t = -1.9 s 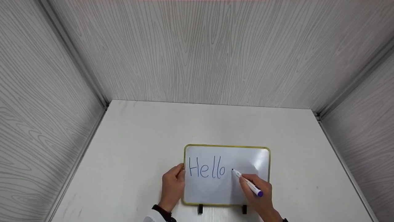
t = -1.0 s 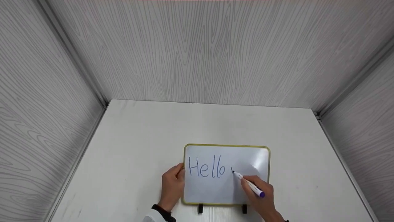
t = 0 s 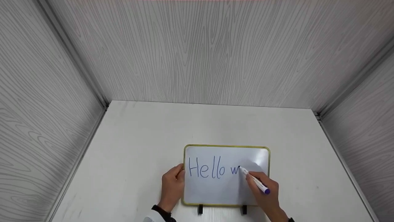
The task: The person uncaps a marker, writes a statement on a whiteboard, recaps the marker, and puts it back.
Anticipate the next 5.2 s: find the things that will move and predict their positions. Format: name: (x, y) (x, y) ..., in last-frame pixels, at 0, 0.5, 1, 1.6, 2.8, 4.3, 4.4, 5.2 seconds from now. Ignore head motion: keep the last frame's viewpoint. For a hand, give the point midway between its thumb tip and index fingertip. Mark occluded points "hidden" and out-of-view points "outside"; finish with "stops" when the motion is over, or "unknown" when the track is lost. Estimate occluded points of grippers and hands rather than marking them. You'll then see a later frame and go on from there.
white marker with purple end: (254, 180) (258, 182) (256, 186) (261, 181) (263, 183) (271, 178) (271, 178) (269, 190)
right hand: (245, 173) (248, 175) (247, 179) (251, 174) (255, 175) (262, 169) (262, 170) (259, 181)

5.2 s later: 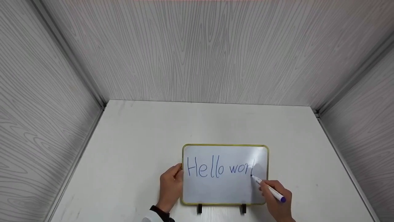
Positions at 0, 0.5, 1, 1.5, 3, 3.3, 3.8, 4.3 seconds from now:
white marker with purple end: (268, 189) (270, 189) (276, 187) (272, 185) (277, 184) (278, 188) (285, 187) (284, 178)
right hand: (259, 180) (260, 181) (267, 177) (262, 177) (268, 175) (267, 179) (275, 176) (275, 169)

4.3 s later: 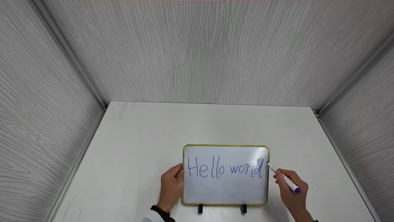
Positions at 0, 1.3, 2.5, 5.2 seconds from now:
white marker with purple end: (284, 178) (282, 187) (284, 193) (249, 208)
left hand: (182, 164) (182, 164) (182, 164) outside
right hand: (275, 169) (272, 178) (274, 183) (245, 204)

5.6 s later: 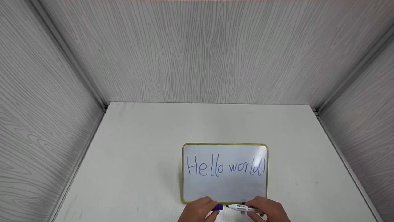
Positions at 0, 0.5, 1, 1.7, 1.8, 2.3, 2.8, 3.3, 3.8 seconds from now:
white marker with purple end: (245, 208) (242, 210) (240, 211) (239, 210) (238, 211) (238, 212) (238, 210) (234, 217) (231, 219)
purple marker cap: (217, 207) (220, 208) (224, 210) (223, 210) (224, 210) (224, 211) (224, 209) (220, 216) (215, 218)
left hand: (219, 205) (222, 206) (224, 208) (224, 209) (224, 210) (225, 210) (225, 208) (220, 214) (213, 203)
right hand: (241, 203) (240, 206) (238, 207) (237, 207) (237, 207) (234, 209) (231, 206) (229, 215) (224, 220)

